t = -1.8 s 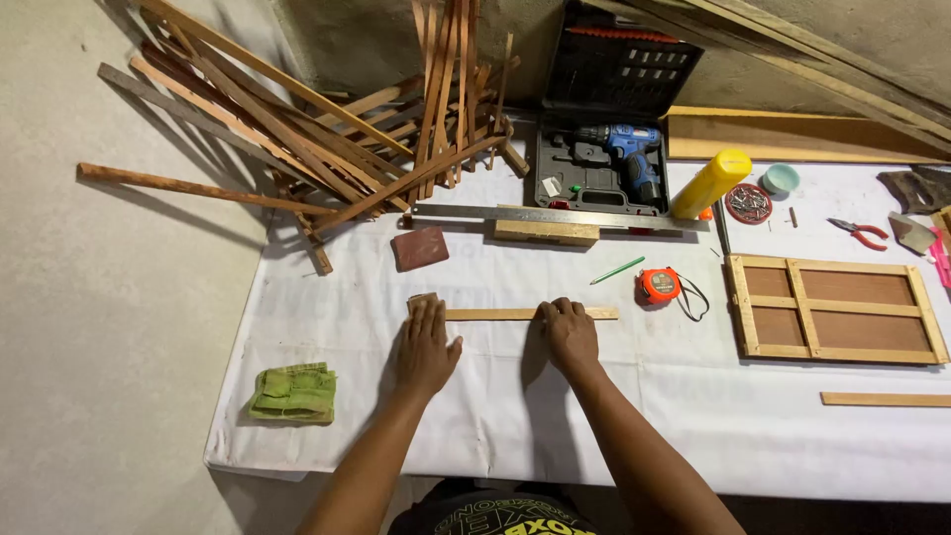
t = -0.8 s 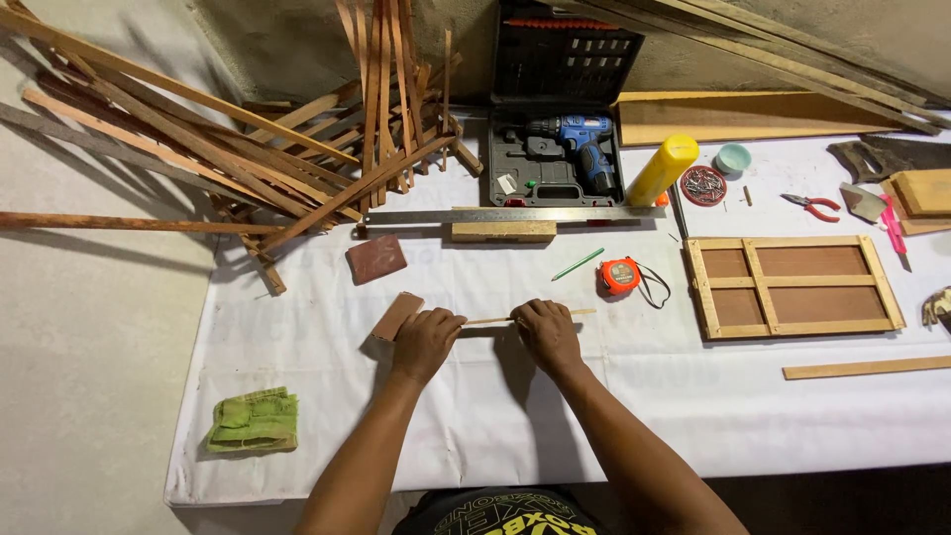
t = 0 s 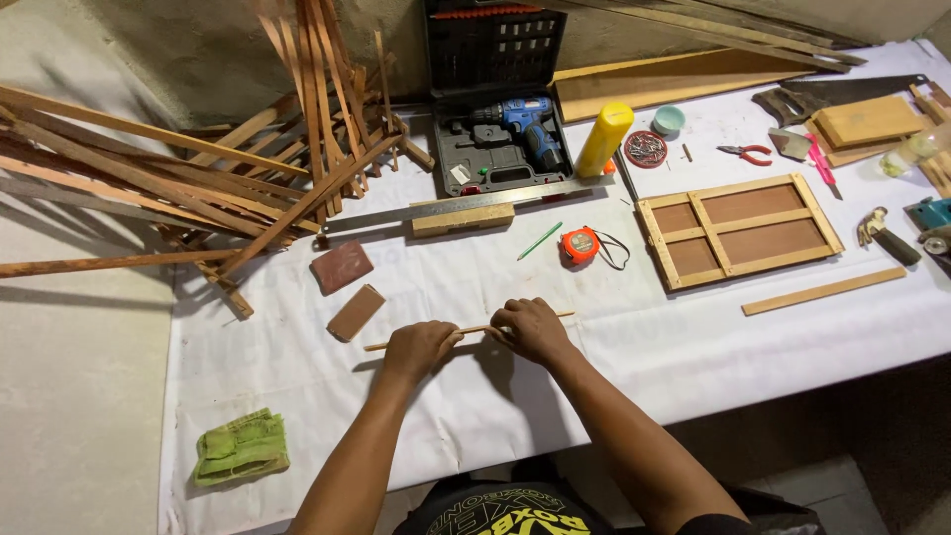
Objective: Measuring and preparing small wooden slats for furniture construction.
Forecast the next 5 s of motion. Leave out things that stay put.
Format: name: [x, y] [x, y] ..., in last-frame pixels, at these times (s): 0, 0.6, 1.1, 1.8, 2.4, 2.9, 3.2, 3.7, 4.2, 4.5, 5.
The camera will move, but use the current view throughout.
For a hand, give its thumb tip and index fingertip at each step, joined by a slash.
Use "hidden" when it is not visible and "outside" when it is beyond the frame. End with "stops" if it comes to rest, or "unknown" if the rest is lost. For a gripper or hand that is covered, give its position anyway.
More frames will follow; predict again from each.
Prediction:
long pale wooden slat: [470, 330] [561, 329] [656, 331] [765, 288] [780, 291] [784, 289] [773, 291] stops
left hand: [462, 337]/[453, 338] [559, 330]/[549, 329] [670, 338]/[664, 328] [780, 299]/[789, 290] [807, 294]/[810, 285] [822, 289]/[826, 279] [848, 285]/[849, 276] [891, 276]/[889, 264] [941, 263]/[942, 251] outside outside
right hand: [489, 332]/[500, 329] [597, 326]/[615, 325] [712, 328]/[719, 321] [835, 285]/[833, 271] [855, 281]/[850, 269] [861, 283]/[857, 271] [867, 281]/[864, 270] [894, 277]/[894, 264] outside outside outside

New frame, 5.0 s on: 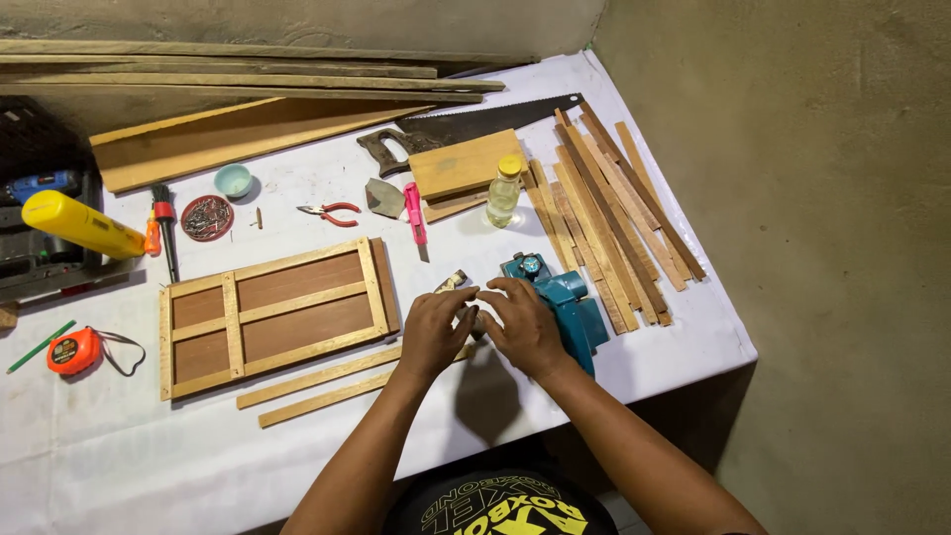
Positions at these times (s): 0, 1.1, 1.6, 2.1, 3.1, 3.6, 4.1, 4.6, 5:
long light wooden strip: hidden [599, 165] [603, 171] hidden hidden hidden [594, 188] [600, 188] [612, 193]
long dark wooden strip: hidden [594, 177] [600, 184] [594, 191] [595, 180] [594, 204] [606, 204] [619, 203] [637, 209]
left hand: [474, 311]/[474, 290] [620, 223]/[600, 206] [621, 216]/[604, 202] [612, 220]/[593, 197] [626, 197]/[608, 196] [594, 227]/[582, 214] [604, 229]/[578, 205] [621, 245]/[608, 231] [606, 243]/[585, 230]
right hand: [484, 315]/[480, 295] [632, 232]/[634, 209] [627, 227]/[630, 229] [629, 216]/[634, 211] [641, 215]/[632, 221] [614, 251]/[620, 230] [631, 243]/[635, 226] [632, 253]/[636, 234] [619, 256]/[623, 239]

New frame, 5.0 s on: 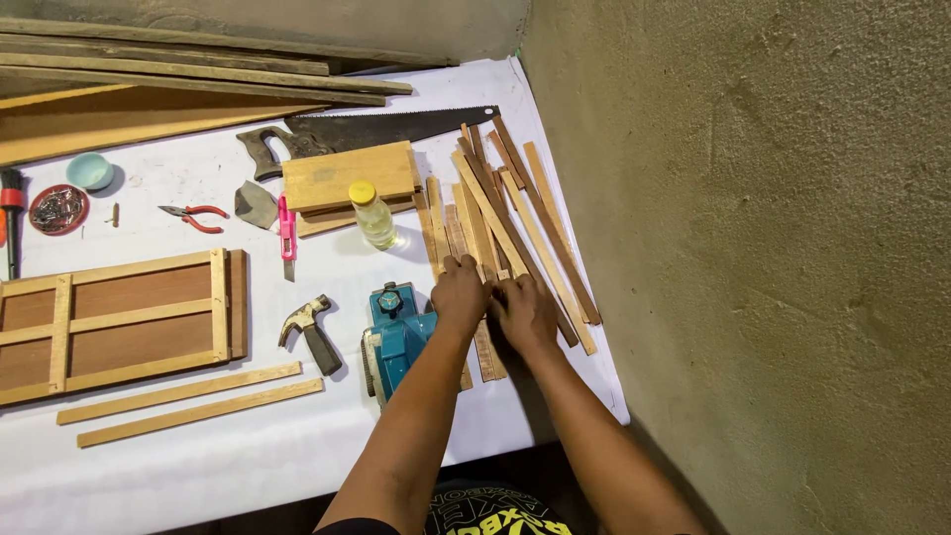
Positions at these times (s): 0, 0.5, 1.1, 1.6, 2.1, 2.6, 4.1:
short tan wooden slat: hidden hidden [507, 243] [483, 238] [364, 259] [270, 265] outside
left hand: [489, 284]/[468, 266] [490, 271]/[468, 240] [515, 256]/[494, 240] [463, 268]/[466, 252] [295, 309]/[297, 276] [145, 340]/[161, 319] outside
right hand: [493, 303]/[499, 285] [486, 296]/[494, 276] [508, 282]/[514, 271] [475, 263]/[480, 248] [315, 285]/[324, 272] [196, 306]/[214, 288] outside

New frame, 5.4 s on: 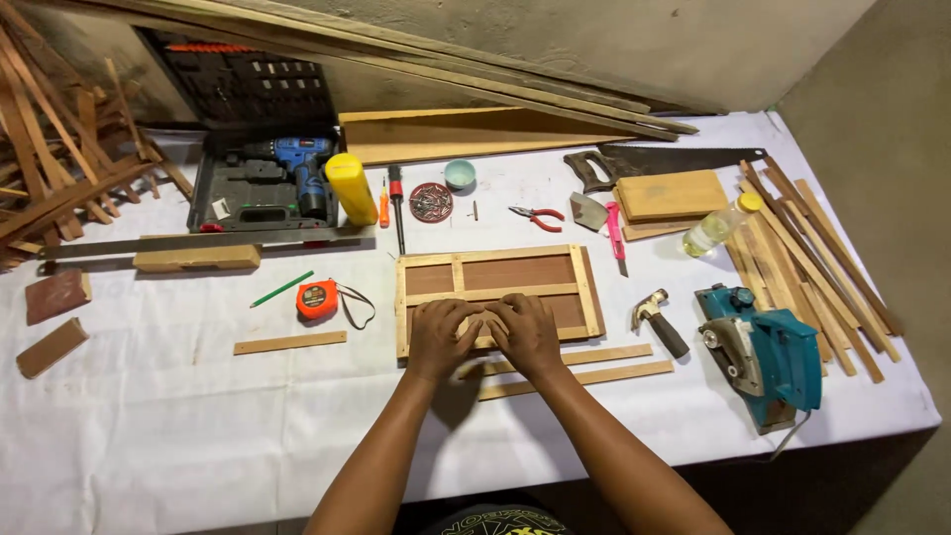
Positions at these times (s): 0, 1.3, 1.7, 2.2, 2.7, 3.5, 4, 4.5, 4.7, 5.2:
short pale wooden slat: hidden hidden hidden hidden hidden hidden [754, 257] [778, 258] [772, 256] [771, 253]
left hand: [480, 322]/[478, 309] [815, 271]/[817, 254] [850, 268]/[848, 251] [807, 291]/[793, 288] [804, 264]/[786, 263] [746, 259]/[740, 261] [744, 266]/[733, 271] [782, 247]/[765, 247] [777, 248]/[757, 245] [770, 248]/[753, 241]
right hand: [490, 323]/[490, 304] [804, 278]/[806, 259] [859, 270]/[863, 249] [823, 295]/[820, 288] [800, 271]/[792, 258] [783, 278]/[787, 270] [778, 277]/[775, 262] [790, 267]/[776, 262] [784, 269]/[769, 263] [786, 267]/[775, 257]

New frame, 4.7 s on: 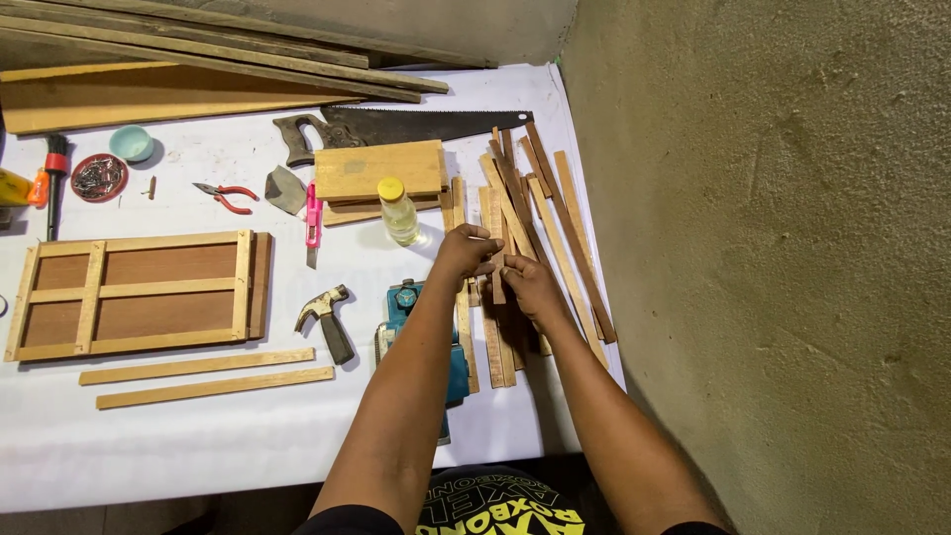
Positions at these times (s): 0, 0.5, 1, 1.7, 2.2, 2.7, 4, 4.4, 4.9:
short pale wooden slat: [496, 253] [493, 248] [467, 239] [227, 300] [71, 328] outside outside outside outside
left hand: [501, 243]/[488, 237] [492, 243]/[483, 232] [468, 232]/[465, 230] [250, 279]/[263, 278] [107, 324]/[115, 296] outside outside outside outside
right hand: [502, 270]/[495, 260] [498, 270]/[500, 254] [474, 266]/[476, 249] [223, 332]/[251, 303] [79, 350]/[100, 317] outside outside outside outside

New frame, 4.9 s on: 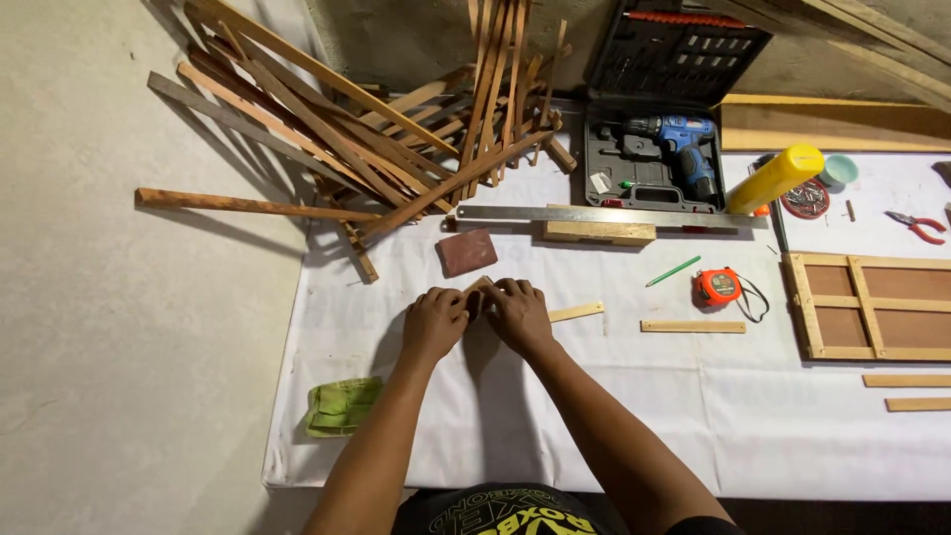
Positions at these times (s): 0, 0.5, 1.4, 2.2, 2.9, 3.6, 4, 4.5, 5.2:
brown sanding block: [474, 293] [468, 298] [565, 309] [559, 309] [559, 310] [607, 303] [544, 317] [605, 303] [545, 313]
short pale wooden slat: [557, 315] [557, 315] [537, 317] [572, 306] [582, 306] [560, 317] [574, 310] [563, 312] [570, 309]
left hand: [466, 314]/[458, 297] [458, 295]/[458, 291] [538, 323]/[534, 305] [535, 355]/[529, 321] [537, 353]/[535, 318] [517, 360]/[519, 329] stops
right hand: [489, 312]/[483, 288] [478, 306]/[481, 297] [580, 330]/[564, 301] [555, 340]/[552, 308] [554, 341]/[552, 309] [610, 327]/[602, 298] [533, 346]/[534, 314] [612, 331]/[598, 300] [554, 340]/[541, 310]

